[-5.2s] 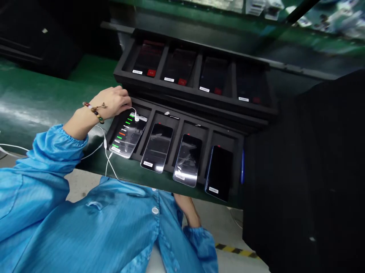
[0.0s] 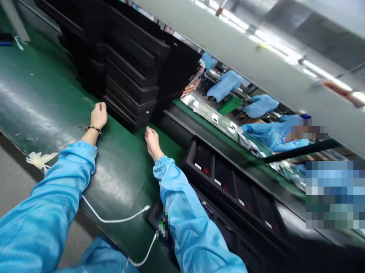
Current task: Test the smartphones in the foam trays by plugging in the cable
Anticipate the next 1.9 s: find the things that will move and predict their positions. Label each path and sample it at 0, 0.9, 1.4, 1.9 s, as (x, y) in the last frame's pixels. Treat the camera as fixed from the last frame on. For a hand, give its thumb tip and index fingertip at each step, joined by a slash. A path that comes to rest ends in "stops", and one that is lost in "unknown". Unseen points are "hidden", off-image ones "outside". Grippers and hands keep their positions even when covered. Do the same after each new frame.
stack of black foam trays: (137, 77) (145, 84) (140, 86) (182, 130)
left hand: (104, 104)/(106, 107) (113, 106)/(109, 110) (110, 102)/(108, 106) unknown
right hand: (146, 127)/(146, 128) (149, 117)/(142, 116) (175, 161)/(165, 155) outside/(219, 265)

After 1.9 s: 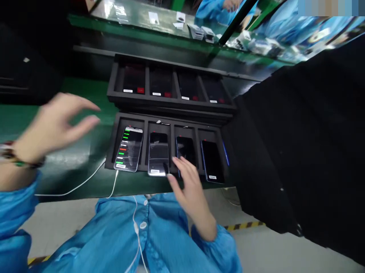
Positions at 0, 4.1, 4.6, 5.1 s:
right hand: (172, 175)/(172, 159) (212, 153)/(216, 154) (203, 169)/(210, 155) (184, 166)/(186, 149)

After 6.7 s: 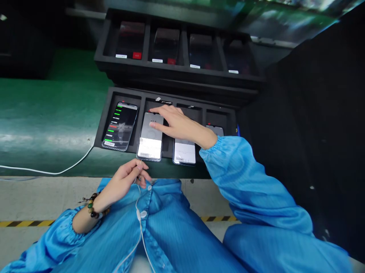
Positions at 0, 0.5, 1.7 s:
white wired earphones: (139, 214) (139, 215) (139, 202)
white charging cable: (54, 174) (54, 174) (1, 164)
left hand: (146, 165)/(146, 170) (146, 162)/(146, 168) (95, 147)/(91, 149)
right hand: (150, 125)/(149, 112) (151, 124)/(149, 112) (233, 191)/(231, 186)

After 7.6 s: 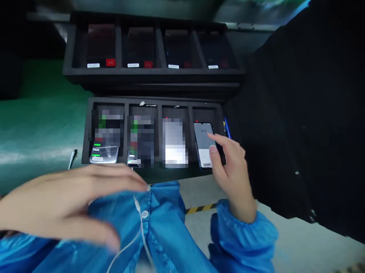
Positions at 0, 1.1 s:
white wired earphones: (137, 205) (180, 200)
right hand: (208, 148)/(202, 136) (177, 125)/(172, 119)

